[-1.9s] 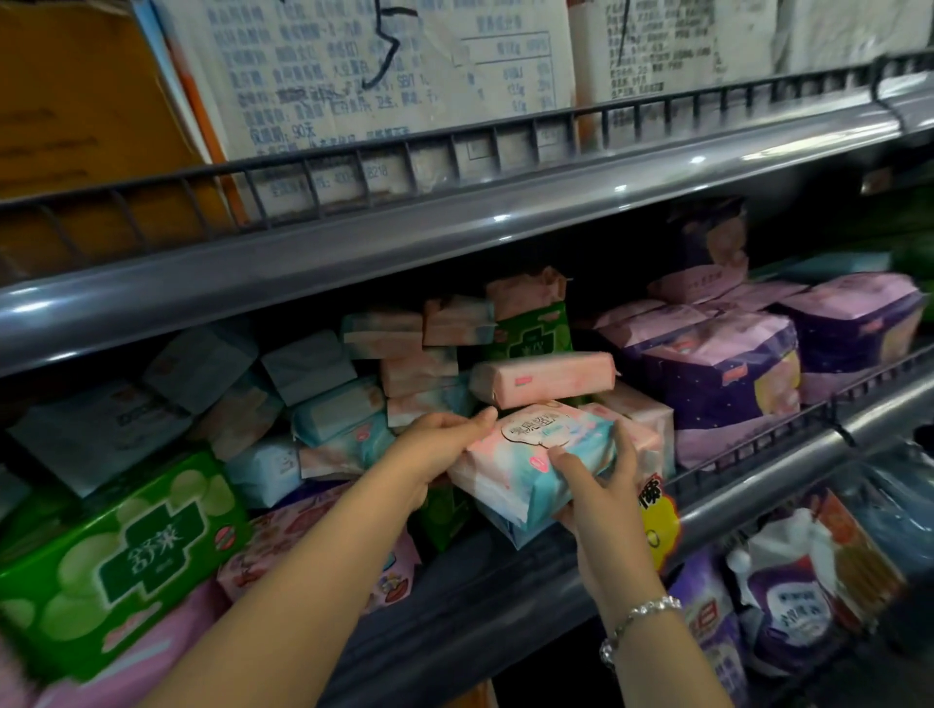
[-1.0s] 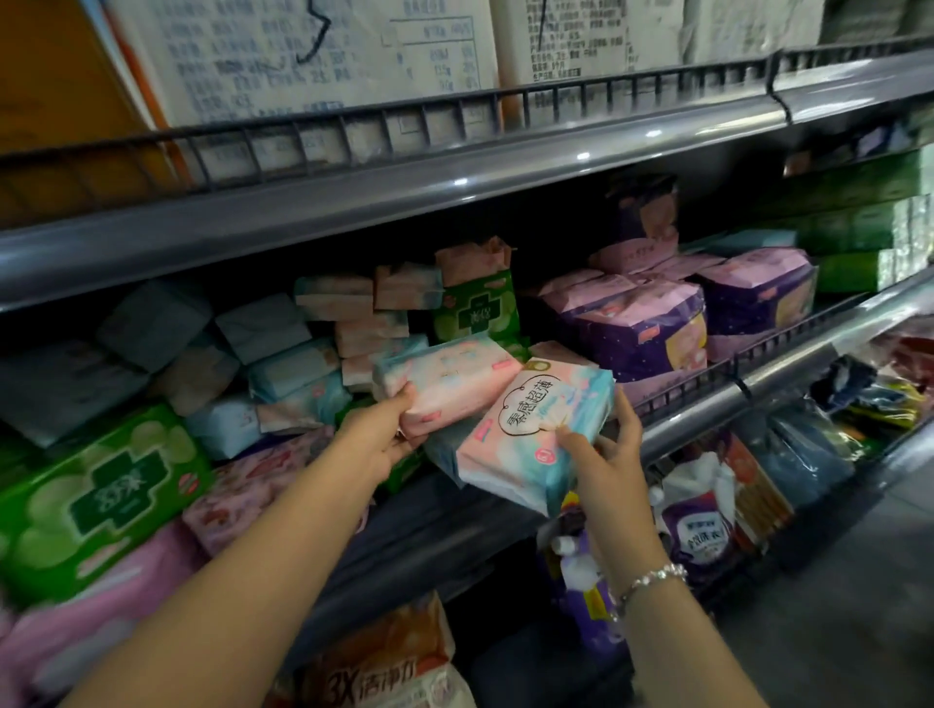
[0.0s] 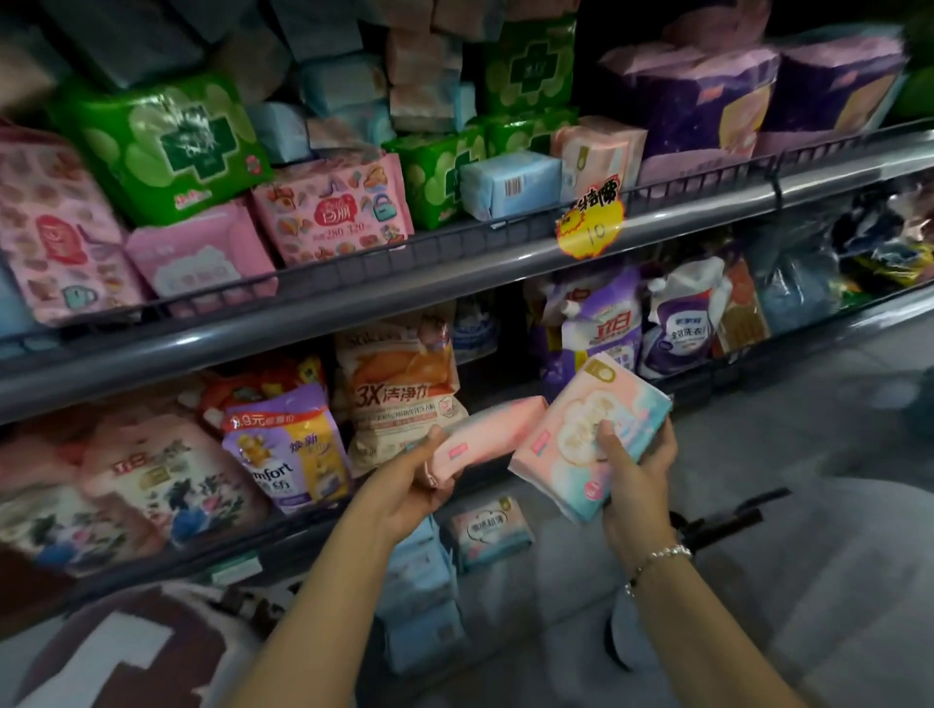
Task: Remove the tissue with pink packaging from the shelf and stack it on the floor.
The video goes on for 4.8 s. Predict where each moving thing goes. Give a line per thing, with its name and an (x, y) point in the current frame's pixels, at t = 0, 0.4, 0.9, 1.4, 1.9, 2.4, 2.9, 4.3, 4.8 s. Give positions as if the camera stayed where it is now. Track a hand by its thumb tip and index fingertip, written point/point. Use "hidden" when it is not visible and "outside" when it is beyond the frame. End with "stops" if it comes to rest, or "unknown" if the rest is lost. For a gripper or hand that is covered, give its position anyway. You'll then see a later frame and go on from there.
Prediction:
pink and teal tissue pack: (591, 435) (565, 479) (573, 535) (572, 551) (566, 574) (523, 565) (532, 618) (538, 618) hidden
pink and teal tissue pack: (487, 436) (488, 502) (520, 535) (511, 570) (506, 566) (512, 564) (519, 561) (519, 561) hidden
left hand: (444, 431)/(453, 440) (477, 494)/(477, 500) (508, 530)/(509, 553) (486, 566)/(513, 593) (496, 568)/(517, 592) (506, 585)/(497, 586) (514, 603)/(503, 639) (500, 517)/(498, 518) (491, 275)/(479, 239)
right hand: (600, 426)/(650, 409) (571, 469)/(609, 449) (580, 530)/(620, 511) (576, 547)/(612, 530) (569, 567)/(599, 562) (541, 573)/(571, 567) (566, 593)/(575, 607) (543, 518)/(547, 505) (533, 282)/(542, 244)

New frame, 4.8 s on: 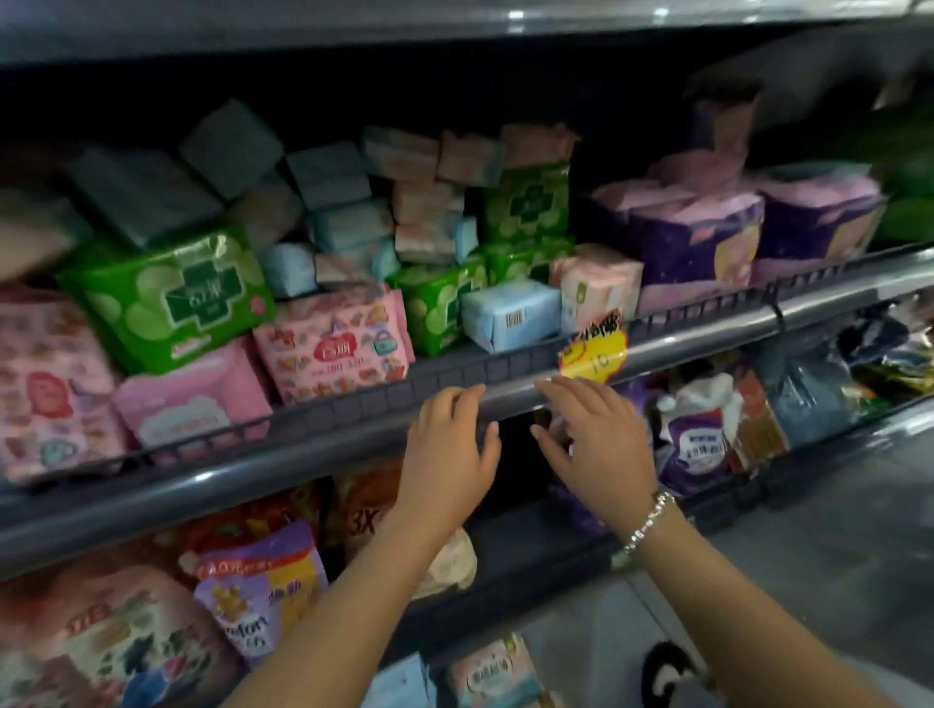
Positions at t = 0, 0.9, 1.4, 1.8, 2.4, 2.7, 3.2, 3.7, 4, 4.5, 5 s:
light blue tissue pack: (512, 315) (510, 307) (577, 305) (675, 312) (677, 330) (688, 328) (695, 329) (680, 320) (651, 322) (640, 416) (637, 578)
pink and teal tissue pack: (588, 295) (588, 295) (588, 295) (588, 295) (588, 295) (588, 295) (593, 299) (562, 295) (527, 269) (424, 441) (467, 677)
pink and teal tissue pack: (619, 280) (619, 280) (619, 280) (619, 280) (619, 280) (617, 280) (602, 280) (600, 260) (579, 219) (524, 350) (536, 593)
left hand: (492, 420)/(479, 379) (526, 289)/(511, 257) (594, 279)/(604, 250) (607, 268)/(596, 259) (621, 249)/(574, 251) (650, 257)/(581, 243) (650, 278)/(562, 244) (594, 262)/(566, 229) (569, 228)/(542, 181) (508, 356)/(478, 284) (529, 595)/(507, 532)
right hand: (536, 426)/(544, 385) (556, 325)/(562, 292) (617, 280)/(629, 235) (719, 272)/(731, 251) (726, 289)/(737, 279) (743, 285)/(753, 280) (756, 282)/(761, 284) (755, 277)/(744, 278) (723, 281)/(707, 287) (698, 365)/(719, 386) (661, 526)/(648, 545)

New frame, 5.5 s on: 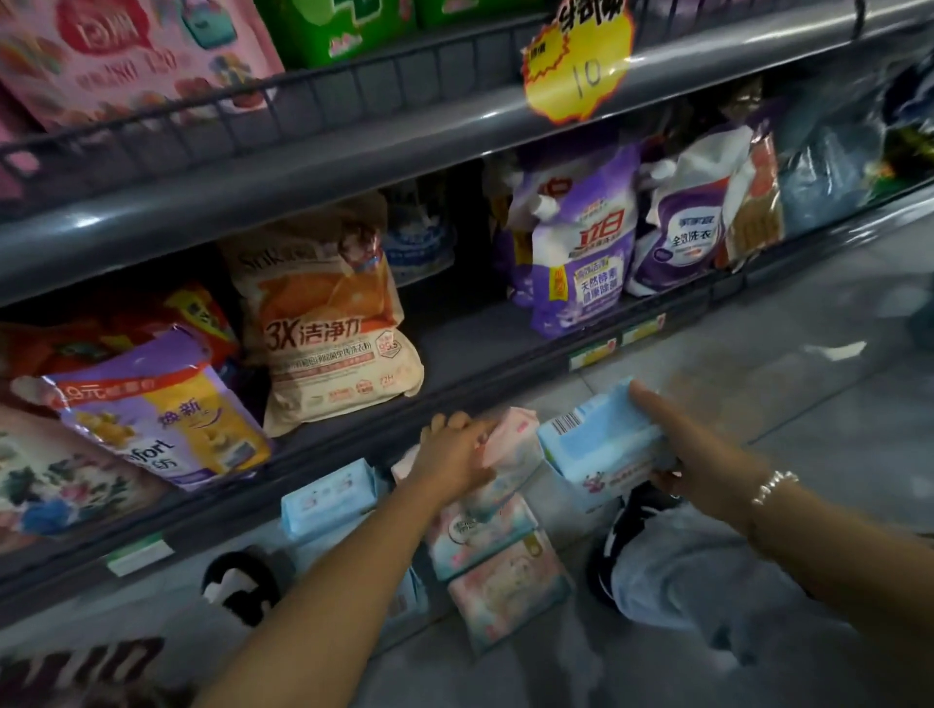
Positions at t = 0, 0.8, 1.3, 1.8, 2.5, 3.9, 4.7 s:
light blue tissue pack: (606, 442) (573, 472) (570, 489) (561, 490) (556, 492) (548, 495) (463, 527)
pink and teal tissue pack: (410, 466) (429, 463) (429, 463) (429, 461) (450, 466) (447, 459) (440, 484)
pink and teal tissue pack: (501, 455) (500, 507) (477, 520) (480, 544) stops
left hand: (495, 468)/(496, 413) (501, 546)/(486, 518) (522, 581)/(494, 512) (460, 512)/(446, 479) (437, 467)/(439, 434) (455, 478)/(461, 461) (432, 508)/(426, 490)
right hand: (628, 383)/(623, 406) (601, 426)/(597, 450) (593, 441)/(592, 464) (584, 444)/(582, 464) (580, 447)/(575, 469) (573, 451)/(570, 470) (492, 465)/(482, 493)

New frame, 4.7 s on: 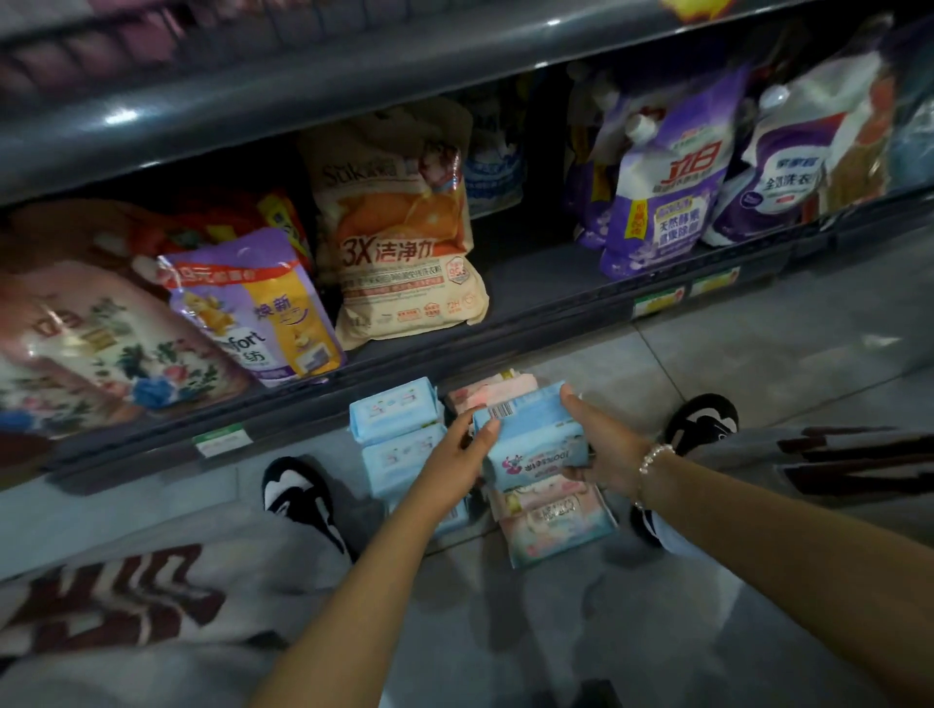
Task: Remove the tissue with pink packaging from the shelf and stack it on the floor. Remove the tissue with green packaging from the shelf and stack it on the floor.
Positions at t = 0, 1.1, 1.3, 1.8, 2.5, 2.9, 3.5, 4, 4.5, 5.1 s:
light blue tissue pack: (531, 435) (446, 564) stops
left hand: (501, 416)/(491, 404) (416, 558)/(382, 548) (416, 547)/(383, 537) (385, 490)/(365, 471) (218, 73)/outside outside outside outside outside outside
right hand: (558, 388)/(543, 415) (456, 531)/(458, 540) (456, 518)/(454, 536) (428, 479)/(434, 475) (306, 104)/(325, 60) outside outside outside outside outside

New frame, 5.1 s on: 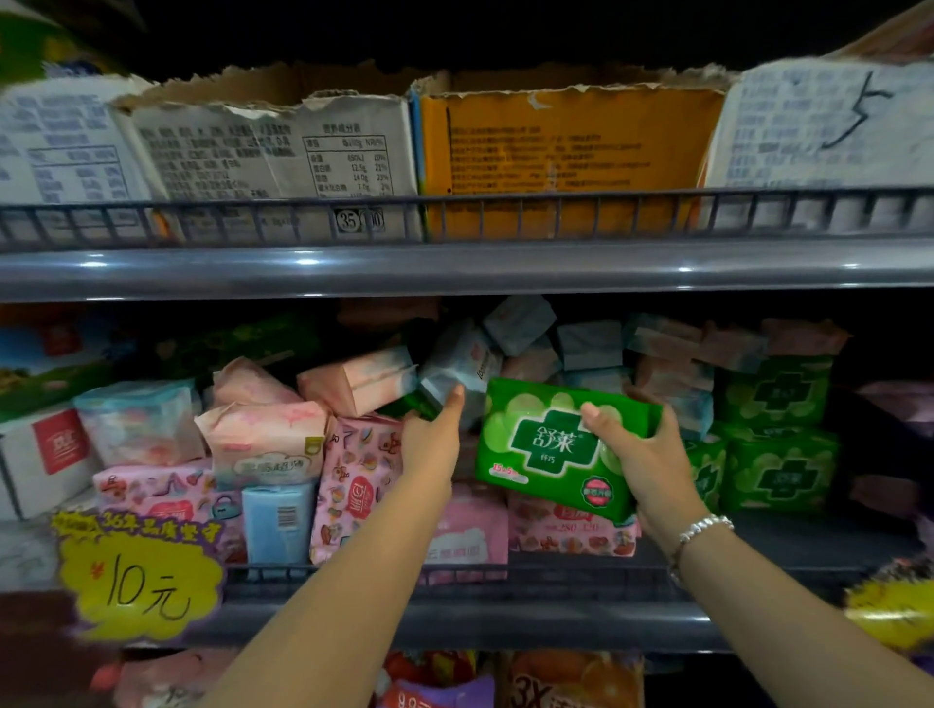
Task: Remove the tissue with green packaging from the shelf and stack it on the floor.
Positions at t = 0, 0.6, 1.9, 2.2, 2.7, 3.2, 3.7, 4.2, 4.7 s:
green tissue pack: (563, 445) (595, 445) outside outside outside outside outside outside outside
light blue tissue pack: (460, 365) (463, 370) outside outside outside outside outside outside outside
left hand: (455, 383)/(432, 408) (486, 368)/(429, 405) outside outside outside outside outside outside outside
right hand: (577, 410)/(612, 394) (599, 413)/(659, 385) outside outside outside outside outside outside outside

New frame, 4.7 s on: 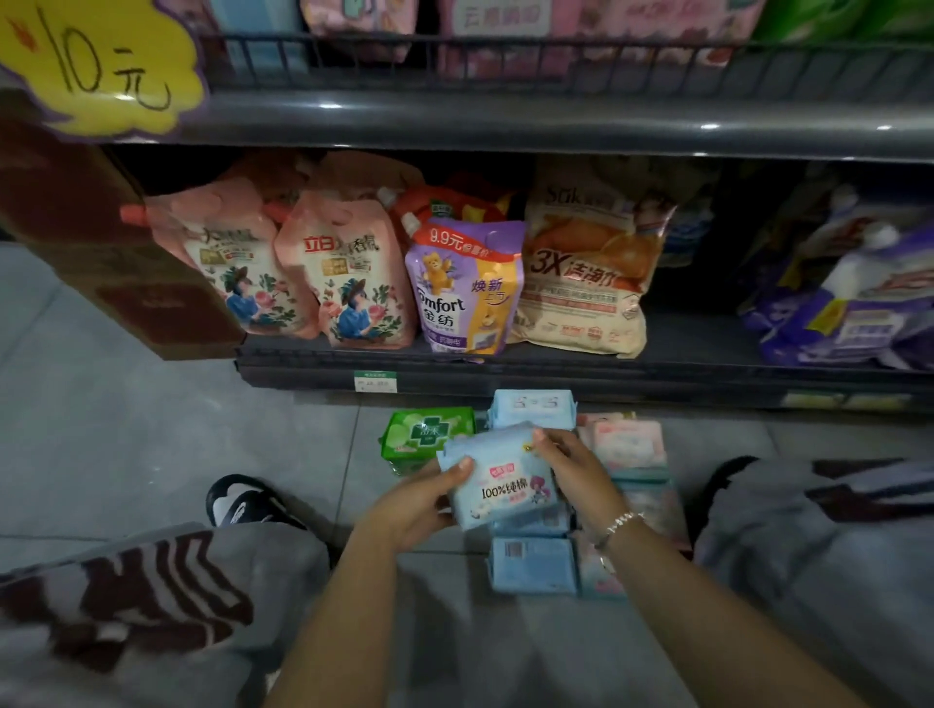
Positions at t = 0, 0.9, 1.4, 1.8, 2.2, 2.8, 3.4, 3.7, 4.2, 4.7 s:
light blue tissue pack: (498, 476) (547, 508) (555, 518) (555, 518) hidden hidden hidden hidden hidden hidden
pink cartoon-patterned tissue pack: (668, 26) (668, 26) (668, 26) (668, 26) (668, 26) outside outside outside outside outside
left hand: (472, 460)/(479, 460) (530, 503)/(483, 470) (521, 477)/(486, 453) (569, 363)/(546, 323) (666, 73)/(655, 10) outside outside outside outside outside
right hand: (533, 429)/(528, 435) (569, 510)/(580, 502) (572, 488)/(577, 482) (622, 355)/(629, 333) (730, 94)/(754, 40) outside outside outside outside outside

